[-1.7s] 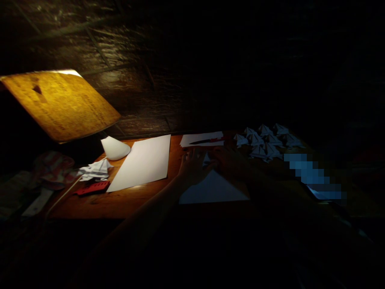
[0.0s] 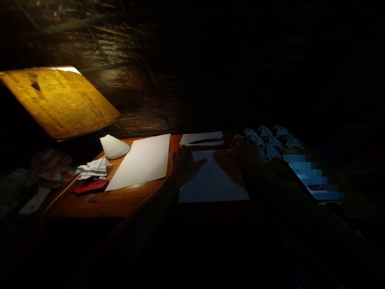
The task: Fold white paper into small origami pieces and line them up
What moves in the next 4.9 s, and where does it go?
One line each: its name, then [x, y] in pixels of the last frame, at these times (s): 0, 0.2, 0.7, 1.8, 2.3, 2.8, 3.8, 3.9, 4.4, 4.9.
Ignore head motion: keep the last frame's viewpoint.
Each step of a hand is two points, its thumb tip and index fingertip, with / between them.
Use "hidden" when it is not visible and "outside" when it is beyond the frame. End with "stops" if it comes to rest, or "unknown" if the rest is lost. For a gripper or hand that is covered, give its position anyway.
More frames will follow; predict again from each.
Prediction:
left hand: [206, 160]/[192, 151] [212, 164]/[205, 152] [214, 169]/[210, 154] [215, 169]/[211, 157] [216, 165]/[212, 156] [213, 167]/[211, 157] [213, 167]/[213, 152] [213, 167]/[212, 149] stops
right hand: [226, 152]/[229, 148] [218, 159]/[217, 152] [213, 164]/[215, 155] [216, 161]/[214, 158] [216, 159]/[214, 156] [215, 160]/[212, 157] [215, 162]/[211, 155] [215, 161]/[211, 152] [217, 162]/[212, 148] [216, 163]/[212, 149]

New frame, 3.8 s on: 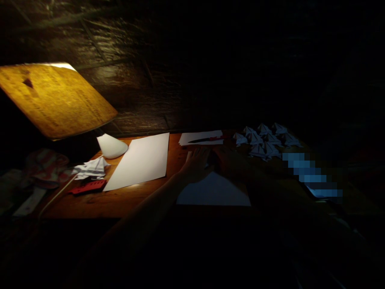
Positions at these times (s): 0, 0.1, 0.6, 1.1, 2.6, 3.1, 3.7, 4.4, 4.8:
right hand: [215, 161]/[211, 154] [215, 160]/[210, 151] [216, 161]/[212, 147] [216, 162]/[212, 148] [215, 162]/[211, 149] [214, 163]/[211, 149] [214, 162]/[212, 150] [219, 155]/[216, 149] [225, 150]/[223, 147]

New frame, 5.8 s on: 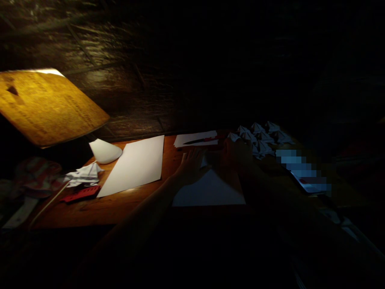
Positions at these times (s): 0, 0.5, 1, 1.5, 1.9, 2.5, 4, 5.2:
left hand: [210, 166]/[206, 150] [207, 162]/[201, 148] [199, 159]/[192, 148] [199, 160]/[192, 148] [200, 160]/[192, 149] stops
right hand: [226, 147]/[227, 145] [227, 146]/[227, 145] [232, 145]/[231, 146] [234, 144]/[234, 146] [234, 143]/[234, 146] [229, 148]/[230, 149] stops

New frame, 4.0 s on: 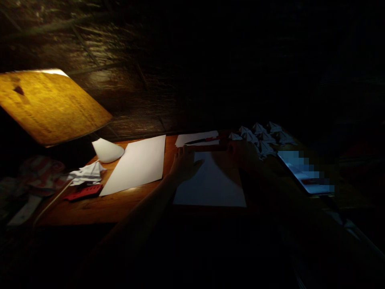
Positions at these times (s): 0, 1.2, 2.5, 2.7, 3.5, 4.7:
white paper sheet: [210, 177] [210, 178] [197, 178] stops
red-handled knife: [202, 140] [202, 140] [202, 140] [202, 140] [203, 140] [228, 142]
left hand: [202, 160]/[195, 151] [202, 160]/[195, 151] [205, 167]/[208, 153] [204, 166]/[208, 156] [206, 166]/[209, 157] [205, 158]/[207, 154]
right hand: [230, 149]/[230, 151] [230, 149]/[230, 151] [220, 154]/[218, 152] [220, 152]/[218, 150] [220, 140]/[217, 138] [243, 129]/[244, 134]

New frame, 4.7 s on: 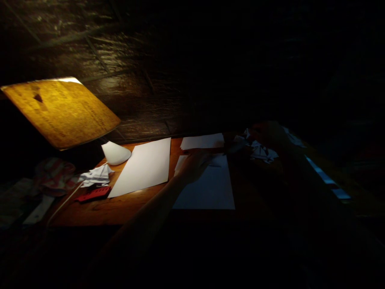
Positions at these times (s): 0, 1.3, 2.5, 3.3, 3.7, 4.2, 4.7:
white paper sheet: [203, 181] [203, 179] [187, 180] [176, 191] stops
red-handled knife: [233, 144] [226, 150] hidden hidden hidden hidden hidden
left hand: [210, 161]/[212, 157] [216, 174]/[222, 157] [200, 187]/[220, 168] [191, 213]/[197, 184] [195, 191]/[189, 170] [197, 192]/[196, 176] [197, 192]/[197, 176]
right hand: [249, 131]/[250, 137] [235, 154]/[236, 147] [222, 159]/[221, 154] [214, 164]/[217, 161] [211, 171]/[214, 167] [217, 171]/[219, 168] [218, 167]/[219, 165]

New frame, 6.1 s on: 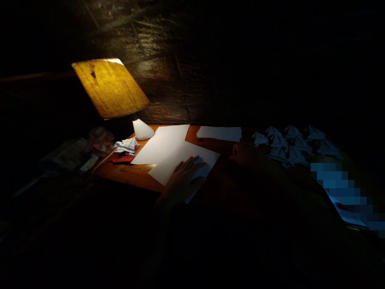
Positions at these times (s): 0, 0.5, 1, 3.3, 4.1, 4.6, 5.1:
white paper sheet: [185, 169] [184, 169] [185, 169] [188, 170] [192, 165] [190, 168] [191, 172]
left hand: [203, 178]/[205, 165] [202, 178]/[206, 164] [202, 177]/[206, 164] [205, 166]/[201, 159] [189, 149]/[190, 152] [189, 149]/[191, 153] [193, 154]/[197, 157]
right hand: [231, 158]/[234, 157] [231, 159]/[234, 158] [231, 159]/[235, 158] [241, 158]/[243, 152] [237, 156]/[239, 148] [248, 153]/[250, 152] [229, 158]/[228, 157]

